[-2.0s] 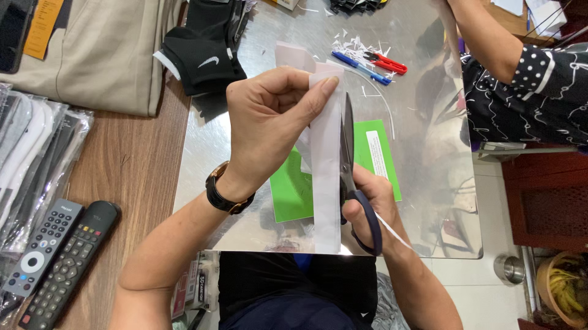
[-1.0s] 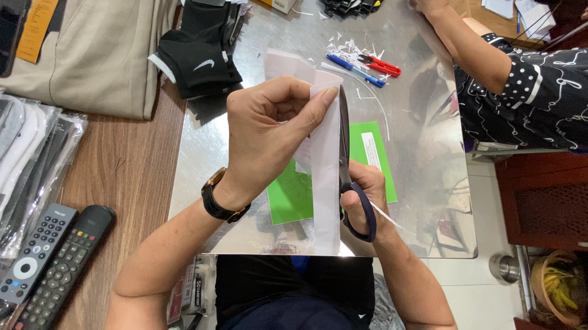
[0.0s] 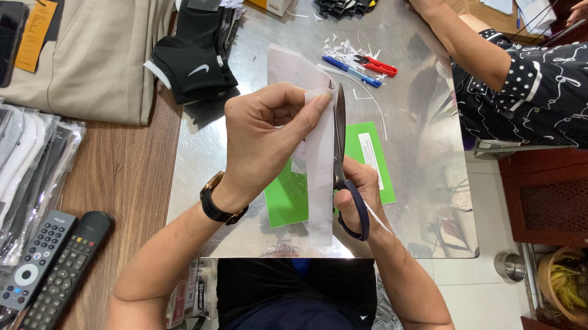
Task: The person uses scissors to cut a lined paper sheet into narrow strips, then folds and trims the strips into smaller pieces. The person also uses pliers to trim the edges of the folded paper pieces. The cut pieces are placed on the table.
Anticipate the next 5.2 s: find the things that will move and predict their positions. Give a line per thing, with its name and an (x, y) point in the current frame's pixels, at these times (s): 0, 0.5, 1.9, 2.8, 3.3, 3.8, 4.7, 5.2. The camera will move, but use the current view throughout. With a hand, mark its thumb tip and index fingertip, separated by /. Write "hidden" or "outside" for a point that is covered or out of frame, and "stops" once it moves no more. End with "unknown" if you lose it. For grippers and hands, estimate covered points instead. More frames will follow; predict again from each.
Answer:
navy-handled scissors: (340, 172) (338, 172) (332, 171) (334, 168) (412, 111) (297, 180) (403, 105) (465, 97)
lined paper sheet: (292, 75) (289, 75) (287, 72) (283, 71) (289, 125) (257, 123) (299, 131) (319, 98)
white paper strip: (320, 168) (319, 167) (313, 167) (316, 171) (384, 131) (359, 121) stops
thin paper sliver: (377, 217) (372, 215) (364, 216) (362, 193) (346, 199) stops
left hand: (321, 101)/(321, 110) (320, 101)/(321, 109) (318, 102)/(319, 107) (319, 99)/(320, 104) (278, 55)/(276, 49) (225, 55)/(221, 40) (269, 116)/(260, 109) (249, 77)/(257, 68)
right hand: (341, 201)/(319, 174) (332, 197)/(316, 167) (322, 199)/(313, 167) (331, 190)/(313, 158) (383, 140)/(393, 122) (289, 208)/(303, 173) (353, 122)/(379, 105) (415, 103)/(440, 97)

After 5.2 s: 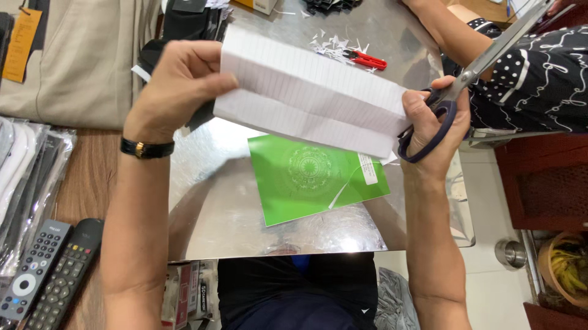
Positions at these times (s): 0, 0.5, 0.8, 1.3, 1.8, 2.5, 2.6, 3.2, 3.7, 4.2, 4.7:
navy-handled scissors: (459, 84) (390, 171) (360, 179) (352, 179) (367, 176) (344, 191) (341, 198) (432, 140) (358, 209) (350, 209) (342, 208)
lined paper sheet: (311, 93) (283, 144) (298, 155) (299, 163) (298, 148) (263, 169) (262, 169) (270, 163) (250, 151) (267, 137) (270, 139)
thin paper sliver: (341, 191) (341, 191) (341, 191) (341, 191) (341, 191) (340, 204) (342, 204) (389, 182) stops
left hand: (239, 76)/(246, 67) (255, 96)/(267, 69) (282, 107)/(278, 65) (305, 158)/(293, 115) (280, 195)/(265, 199) (271, 222)/(270, 211) (271, 222)/(269, 210) (269, 216)/(268, 206) (263, 194)/(261, 186) (279, 177)/(280, 169) (283, 186)/(284, 176)
right hand: (409, 94)/(434, 86) (361, 184)/(371, 167) (345, 192)/(354, 175) (343, 190)/(354, 175) (346, 185)/(357, 171) (341, 201)/(346, 180) (343, 207)/(343, 187) (421, 149)/(427, 137) (377, 216)/(348, 224) (355, 215)/(340, 227) (343, 220)/(336, 224)

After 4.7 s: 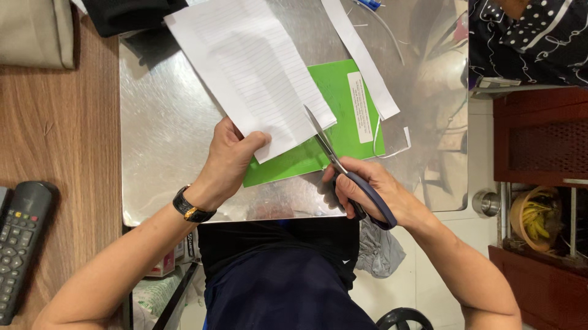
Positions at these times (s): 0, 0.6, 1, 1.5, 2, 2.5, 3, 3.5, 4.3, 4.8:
navy-handled scissors: (336, 164) (334, 165) (332, 165) (330, 167) (329, 168) (330, 167) (330, 168) (327, 173) (329, 167) (328, 163)
lined paper sheet: (250, 73) (259, 64) (249, 66) (248, 67) (246, 67) (257, 77) (257, 76) (250, 81) stops
left hand: (267, 136)/(268, 122) (260, 111)/(262, 93) (264, 110)/(261, 92) (267, 115)/(262, 96) (268, 117)/(263, 97) (278, 134)/(273, 121) (277, 134)/(274, 122) (256, 104)/(255, 94) (265, 118)/(264, 111) (266, 119)/(265, 111)
right hand: (337, 179)/(327, 181) (334, 181)/(324, 183) (330, 182)/(321, 181) (326, 193)/(313, 177) (328, 191)/(316, 185) (324, 192)/(312, 174) (324, 184)/(314, 180) (318, 191)/(309, 175) (321, 188)/(311, 179) (326, 198)/(311, 176)

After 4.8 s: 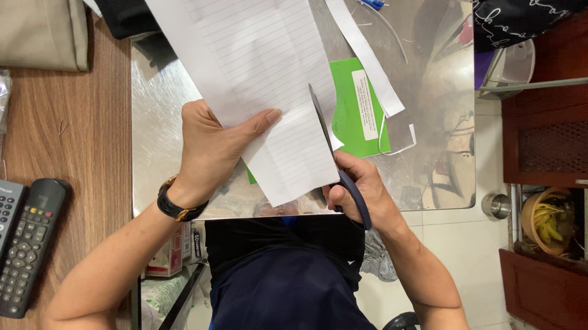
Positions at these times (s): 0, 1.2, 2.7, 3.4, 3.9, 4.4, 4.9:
navy-handled scissors: (334, 160) (339, 156) (345, 119) (339, 86) (366, 155) (371, 133) (315, 165)
lined paper sheet: (257, 82) (285, 108) (299, 132) (292, 119) (238, 51) (226, 45) (218, 45)
white paper strip: hidden hidden hidden (346, 81) (332, 103) (346, 57) (346, 57)
left hand: (273, 116)/(272, 108) (290, 141)/(290, 136) (304, 161)/(305, 154) (299, 142)/(299, 135) (248, 72)/(246, 60) (233, 64)/(235, 54) (220, 57)/(223, 41)
right hand: (333, 195)/(317, 174) (342, 178)/(318, 152) (340, 138)/(325, 129) (331, 95)/(334, 116) (354, 175)/(377, 171) (369, 146)/(346, 137) (304, 197)/(307, 171)

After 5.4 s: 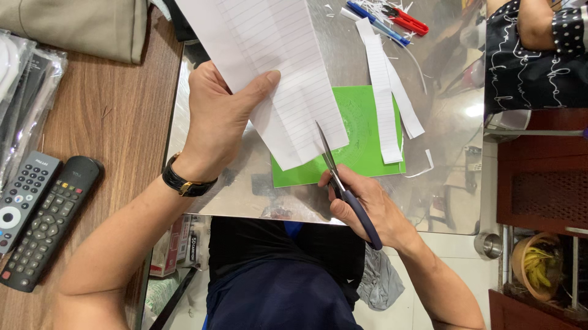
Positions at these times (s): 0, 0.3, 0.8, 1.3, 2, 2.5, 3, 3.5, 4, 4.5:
navy-handled scissors: (336, 178) (336, 177) (337, 173) (336, 172) (338, 170) (339, 168) (338, 170) (339, 167) (325, 166) (326, 163)
lined paper sheet: (274, 64) (274, 64) (274, 65) (283, 74) (285, 78) (294, 87) (291, 91) (298, 100) (292, 109) (293, 112)
left hand: (274, 76)/(276, 65) (275, 77)/(277, 67) (276, 77)/(278, 67) (286, 89)/(290, 83) (291, 95)/(293, 89) (302, 111)/(303, 103) (289, 92)/(296, 94) (301, 107)/(305, 109) (285, 81)/(291, 91) (284, 91)/(288, 99)
right hand: (326, 205)/(325, 188) (329, 204)/(324, 189) (333, 198)/(327, 192) (333, 199)/(324, 191) (334, 192)/(326, 187) (331, 191)/(326, 181) (330, 188)/(323, 184) (330, 183)/(318, 174) (320, 181)/(325, 191) (320, 182)/(320, 185)

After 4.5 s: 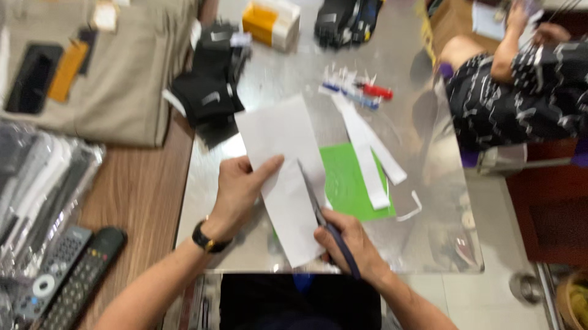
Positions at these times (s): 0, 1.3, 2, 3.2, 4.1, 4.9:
navy-handled scissors: (320, 215) (320, 207) (322, 204) (325, 192) (384, 202) (344, 163)
lined paper sheet: (287, 176) (296, 187) (299, 191) (303, 209) (264, 163) (310, 160)
white paper strip: hidden hidden hidden (331, 167) (345, 172) (353, 153)
left hand: (277, 161)/(282, 166) (291, 175)/(296, 178) (297, 180)/(303, 183) (304, 187)/(309, 193) (268, 142)/(272, 143) (295, 173)/(299, 158)
right hand: (314, 232)/(319, 236) (313, 223)/(318, 226) (317, 223)/(306, 212) (319, 200)/(306, 198) (359, 202)/(379, 217) (321, 179)/(330, 164)

